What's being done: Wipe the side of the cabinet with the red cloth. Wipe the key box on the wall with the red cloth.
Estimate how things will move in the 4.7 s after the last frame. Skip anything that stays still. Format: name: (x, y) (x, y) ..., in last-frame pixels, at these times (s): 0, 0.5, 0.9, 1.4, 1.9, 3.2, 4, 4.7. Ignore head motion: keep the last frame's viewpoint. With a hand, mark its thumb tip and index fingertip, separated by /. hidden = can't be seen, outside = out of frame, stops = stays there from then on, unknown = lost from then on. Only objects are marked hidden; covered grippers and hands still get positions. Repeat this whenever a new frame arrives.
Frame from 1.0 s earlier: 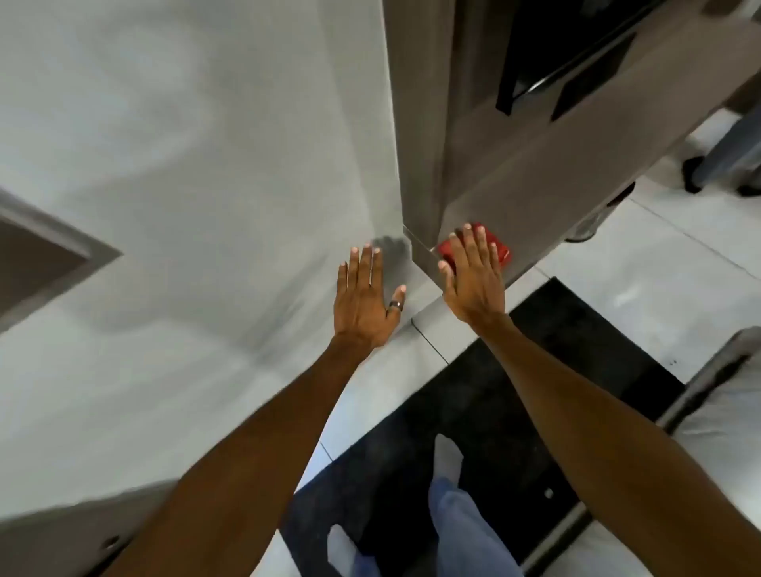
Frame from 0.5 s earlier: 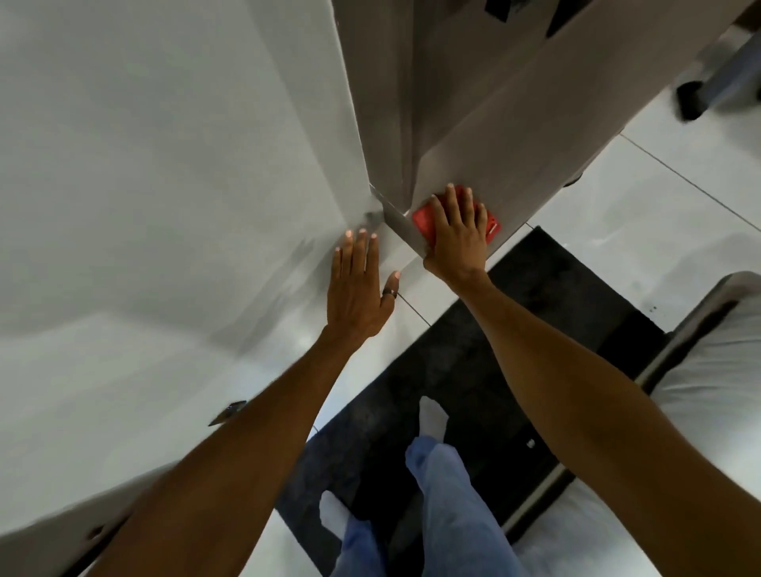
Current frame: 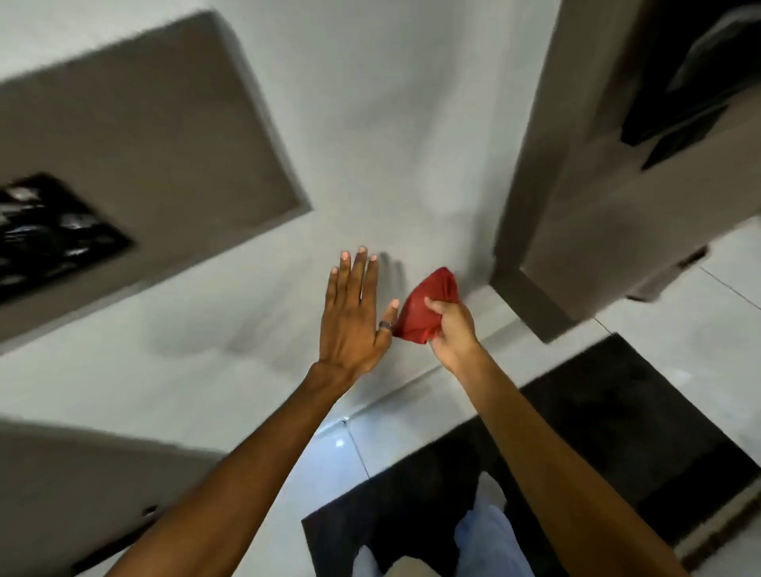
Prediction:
red cloth: (427, 306) (16, 195) (1, 216) (8, 217) (47, 221) (67, 231) (54, 214) (48, 219)
left hand: (393, 299)/(369, 257) outside outside outside outside outside outside outside
right hand: (421, 304)/(427, 289) (39, 247)/outside outside (15, 241)/outside (12, 234)/outside (37, 257)/(4, 213) (15, 236)/outside (5, 236)/outside

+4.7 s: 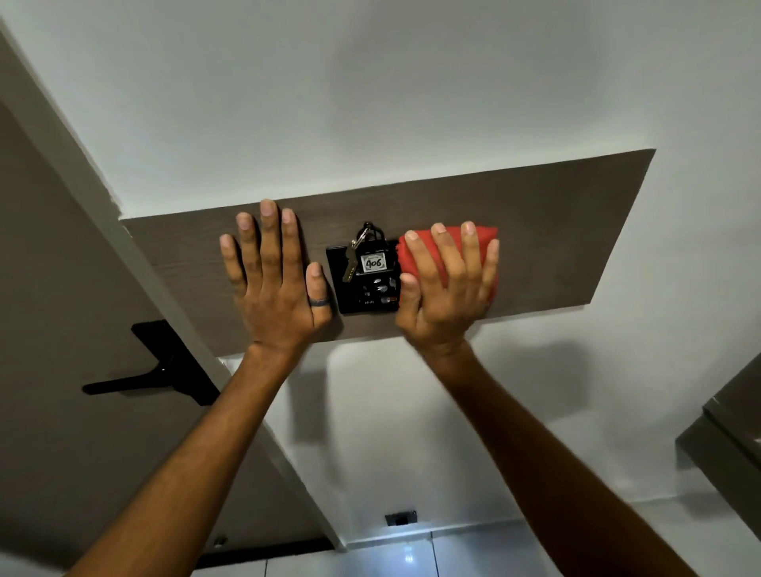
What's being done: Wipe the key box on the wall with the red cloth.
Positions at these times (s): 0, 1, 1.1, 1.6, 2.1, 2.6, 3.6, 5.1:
red cloth: (447, 262) (442, 275) (446, 308) (377, 284) (378, 291) (397, 291) (415, 279) (707, 399)
left hand: (305, 259)/(270, 210) (306, 260)/(275, 211) (306, 260)/(274, 210) (306, 261)/(275, 213) (303, 262)/(276, 211) (304, 261)/(274, 211) (304, 262)/(274, 212) (639, 375)/(635, 325)
right hand: (415, 266)/(420, 226) (412, 277)/(423, 248) (433, 309)/(442, 285) (340, 303)/(338, 263) (347, 305)/(355, 266) (365, 305)/(368, 265) (397, 274)/(415, 231) (731, 383)/(710, 376)

